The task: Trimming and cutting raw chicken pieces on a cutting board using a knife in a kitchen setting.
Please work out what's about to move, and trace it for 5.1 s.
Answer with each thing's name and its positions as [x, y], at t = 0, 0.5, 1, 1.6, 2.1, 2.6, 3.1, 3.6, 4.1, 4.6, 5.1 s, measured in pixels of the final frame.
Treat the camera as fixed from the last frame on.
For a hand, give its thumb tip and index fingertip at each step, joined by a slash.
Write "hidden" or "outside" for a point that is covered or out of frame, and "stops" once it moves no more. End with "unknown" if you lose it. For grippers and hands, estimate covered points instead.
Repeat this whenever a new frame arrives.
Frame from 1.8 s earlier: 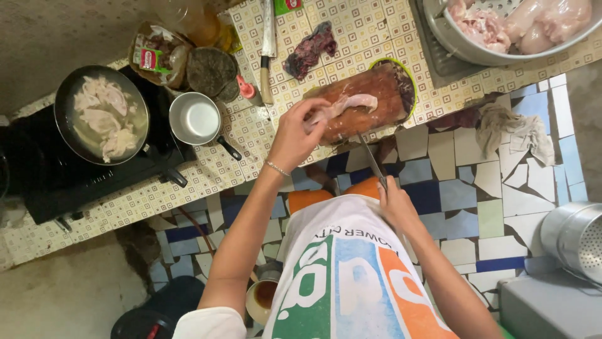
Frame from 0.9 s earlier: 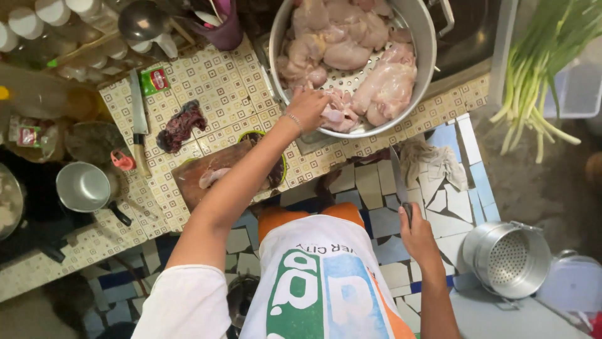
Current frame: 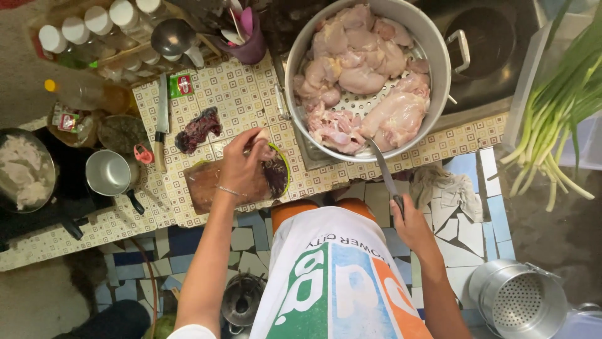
black-handled kitchen knife: [387, 176] [422, 200] [427, 206] [427, 203] [423, 211] [433, 199] [417, 181] [416, 198] [420, 209] [413, 201] [394, 177]
large raw chicken piece with skin: [329, 40] [329, 40] [329, 40] [329, 40] [329, 40] [329, 40] [329, 40] [321, 43] [327, 40] [320, 62] [289, 98]
left hand: [265, 142]/[263, 131] [395, 59]/[399, 57] [413, 13]/[410, 16] [479, 11]/[500, 18] [471, 38]/[501, 20] [428, 26]/[449, 10] [352, 86]/[353, 61] [326, 41]/[313, 36] [333, 45]/[318, 25] [321, 50]/[318, 46] [272, 88]/[283, 75]
right hand: [393, 201]/[395, 211] [422, 222]/[423, 221] [425, 225]/[422, 230] [426, 222]/[423, 226] [422, 230]/[420, 234] [433, 215]/[431, 220] [419, 203]/[419, 210] [416, 220]/[418, 225] [418, 234]/[420, 235] [413, 224]/[414, 229] [398, 206]/[400, 211]

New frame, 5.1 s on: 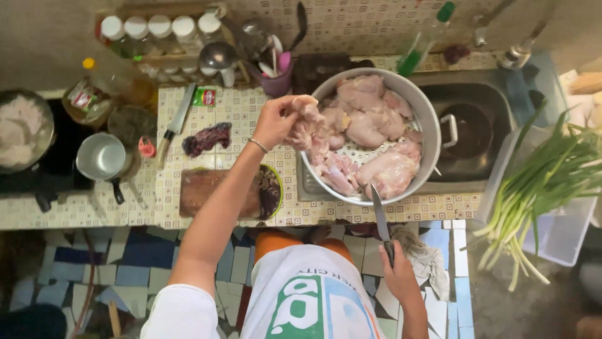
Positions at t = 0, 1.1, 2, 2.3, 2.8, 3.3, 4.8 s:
black-handled kitchen knife: [381, 221] [249, 226] [243, 239] [226, 239] [261, 245] [230, 235] [219, 209]
large raw chicken piece with skin: [307, 126] [241, 196] [216, 195] [214, 196] [228, 198] [217, 197] [213, 190]
left hand: [296, 114]/[308, 105] [235, 195]/[230, 185] [201, 197]/[197, 192] [201, 201]/[191, 194] [229, 196]/[233, 183] [219, 183]/[224, 176] [212, 213]/[215, 208]
right hand: [380, 249]/[381, 255] [249, 252]/[260, 257] [238, 263]/[246, 268] [230, 265]/[237, 265] [259, 273]/[264, 278] [225, 254]/[239, 250] [217, 232]/[229, 229]

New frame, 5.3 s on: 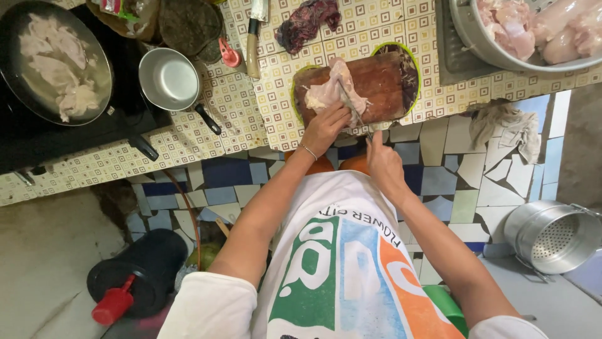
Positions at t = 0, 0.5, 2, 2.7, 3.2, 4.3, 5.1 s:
black-handled kitchen knife: [356, 113] [380, 147] [352, 111] [353, 103] [352, 104] [360, 112] [375, 137]
left hand: [347, 121]/[349, 114] [349, 122]/[350, 115] [344, 108]/[343, 103] [345, 99]/[344, 96] [346, 100]/[346, 96] [353, 114]/[351, 106] [351, 115]/[350, 108]
right hand: [366, 145]/[377, 138] [385, 174]/[395, 165] [364, 144]/[374, 133] [362, 141]/[375, 131] [359, 134]/[372, 124] [366, 147]/[378, 139] [386, 171]/[396, 166]

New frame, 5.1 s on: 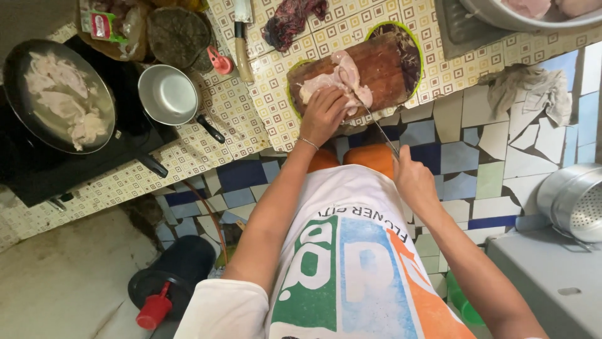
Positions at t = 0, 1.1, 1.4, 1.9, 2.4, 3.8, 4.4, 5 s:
black-handled kitchen knife: [378, 126] [361, 109] [356, 101] [361, 105] [369, 119] [379, 134] [370, 116] [379, 126]
left hand: [350, 107]/[348, 100] [350, 107]/[346, 99] [350, 105]/[346, 97] [349, 104]/[345, 96] [347, 102]/[344, 96] [343, 106]/[341, 97] [335, 92]/[332, 88] [333, 83]/[329, 82]
right hand: [394, 160]/[405, 153] [373, 141]/[385, 132] [369, 131]/[380, 121] [372, 136]/[384, 127] [379, 148]/[391, 136] [390, 164]/[401, 158] [375, 142]/[388, 138] [392, 154]/[404, 147]

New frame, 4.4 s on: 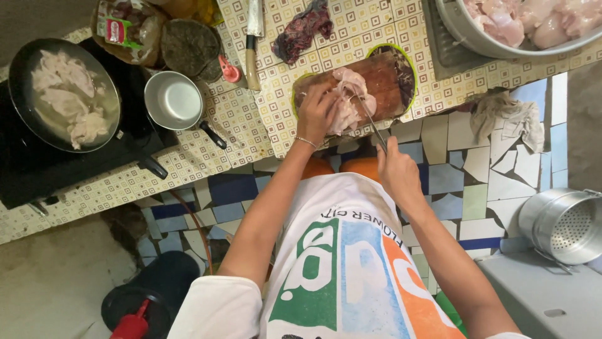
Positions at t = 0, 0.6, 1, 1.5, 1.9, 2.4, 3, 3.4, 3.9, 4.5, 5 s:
black-handled kitchen knife: [372, 124] [378, 135] [369, 115] [375, 124] [369, 113] [365, 112] [378, 101] [358, 112] [369, 118] [374, 128] [374, 125]
right hand: [376, 149]/[388, 146] [391, 162]/[401, 156] [377, 134]/[386, 126] [386, 151]/[395, 142] [377, 136]/[388, 127] [377, 141]/[386, 129] [380, 125]/[392, 117] [365, 136]/[377, 127] [381, 144]/[391, 135] [385, 153]/[397, 144] [384, 148]/[395, 138]

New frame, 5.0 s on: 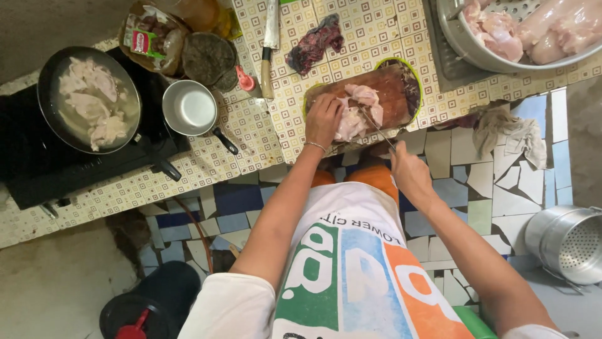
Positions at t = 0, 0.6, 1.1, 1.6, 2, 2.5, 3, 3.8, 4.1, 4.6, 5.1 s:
black-handled kitchen knife: [380, 132] [372, 124] [391, 120] [421, 151] [470, 129] [513, 119] [505, 106] [437, 121] [422, 130] [403, 144] [374, 117]
large raw chicken piece with skin: [353, 117] [352, 119] [353, 122] [354, 116] [354, 116] [354, 116] [362, 109] [342, 116] [350, 117] [365, 107] [350, 106]
trimmed strip of pink chicken meat: hidden [366, 98] [385, 91] [372, 102] [434, 34] [488, 7] [479, 16] stops
left hand: [344, 105]/[340, 103] [342, 106]/[338, 105] [346, 98]/[347, 81] [364, 87]/[365, 81] [441, 39]/[449, 28] [499, 22]/[484, 19] [368, 84]/[358, 76] [336, 121]/[327, 112] [352, 111]/[347, 102] [358, 99]/[355, 85] [361, 127]/[360, 123]
right hand: [390, 154]/[401, 144] [383, 144]/[393, 136] [397, 148]/[407, 145] [426, 174]/[427, 176] [484, 156]/[479, 155] [529, 144]/[525, 146] [523, 125]/[521, 127] [459, 137]/[461, 135] [437, 150]/[442, 152] [411, 169]/[417, 178] [387, 144]/[391, 134]

